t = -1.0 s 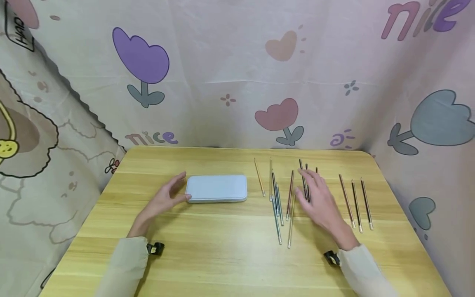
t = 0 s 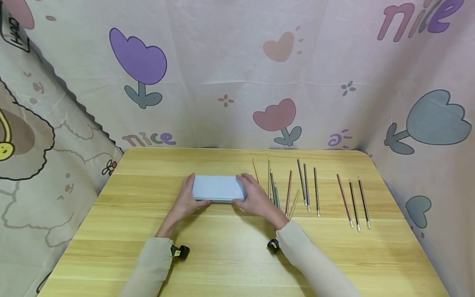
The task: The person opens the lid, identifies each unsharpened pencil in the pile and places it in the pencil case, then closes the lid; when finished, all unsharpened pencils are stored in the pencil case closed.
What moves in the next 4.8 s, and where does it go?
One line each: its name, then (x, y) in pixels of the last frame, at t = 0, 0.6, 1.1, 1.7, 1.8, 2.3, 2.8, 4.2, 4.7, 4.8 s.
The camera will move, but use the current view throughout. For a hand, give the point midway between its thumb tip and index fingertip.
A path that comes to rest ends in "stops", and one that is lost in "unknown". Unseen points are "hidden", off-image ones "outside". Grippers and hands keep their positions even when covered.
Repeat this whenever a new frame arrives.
right hand: (230, 190) (229, 192) (228, 189) (236, 169) (237, 166) (242, 158) (242, 159) (254, 163) (274, 179) (279, 183)

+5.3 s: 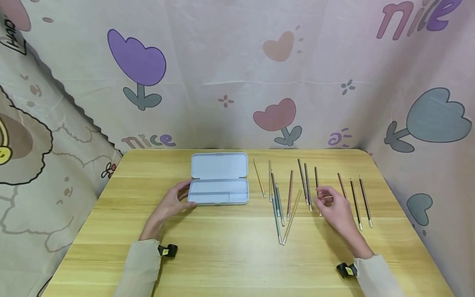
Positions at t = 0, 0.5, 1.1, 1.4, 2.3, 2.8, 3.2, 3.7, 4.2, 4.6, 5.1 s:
black striped pencil: (318, 191) (318, 190) (318, 184) (309, 179) (252, 177) (225, 178) (217, 185) (219, 190) stops
right hand: (313, 197) (316, 202) (319, 201) (313, 197) (265, 188) (242, 184) (230, 186) (230, 185) (258, 183) (291, 192) (328, 199)

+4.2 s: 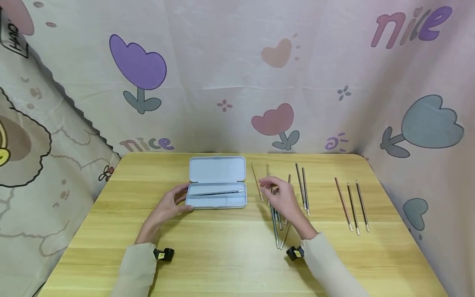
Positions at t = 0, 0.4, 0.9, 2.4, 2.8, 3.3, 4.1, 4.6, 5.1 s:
red striped pencil: (344, 204) (344, 204) (344, 204) (331, 194) (316, 192) (282, 187) (237, 186) (216, 187) (214, 193)
right hand: (256, 187) (288, 195) (325, 203) (341, 213) (326, 209) (295, 201) (253, 192) (232, 188) (226, 192)

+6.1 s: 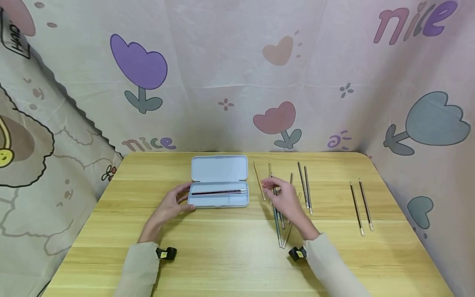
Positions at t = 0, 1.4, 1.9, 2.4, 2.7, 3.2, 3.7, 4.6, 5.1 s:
dark blue striped pencil: (308, 190) (308, 188) (307, 186) (306, 180) (296, 176) (263, 180) (242, 178) (216, 182) (216, 188)
right hand: (259, 187) (309, 203) (312, 202) (313, 201) (303, 196) (276, 194) (258, 188) (231, 186) (228, 186)

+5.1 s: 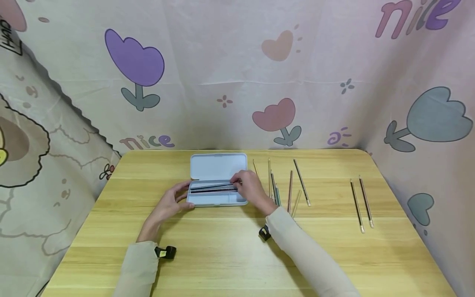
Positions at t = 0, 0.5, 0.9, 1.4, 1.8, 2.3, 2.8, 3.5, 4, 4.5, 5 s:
dark blue striped pencil: (301, 182) (301, 182) (301, 182) (301, 182) (301, 181) (298, 181) (296, 174) (263, 177) (236, 178) (217, 181) (215, 185)
right hand: (227, 184) (236, 181) (259, 181) (291, 185) (303, 194) (302, 196) (303, 194) (279, 191) (254, 183) (235, 183) (227, 183)

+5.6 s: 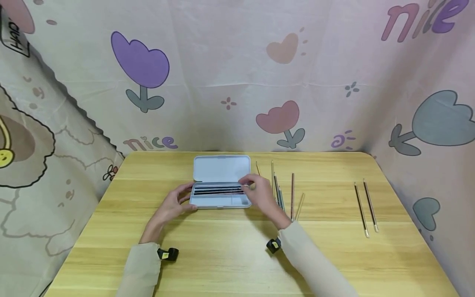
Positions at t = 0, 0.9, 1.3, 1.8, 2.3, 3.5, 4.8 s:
yellow pencil: (297, 219) (297, 219) (297, 219) (296, 220) (299, 220) (290, 196) (233, 182)
right hand: (236, 186) (282, 209) (294, 217) (291, 230) (292, 231) (299, 209) (241, 187)

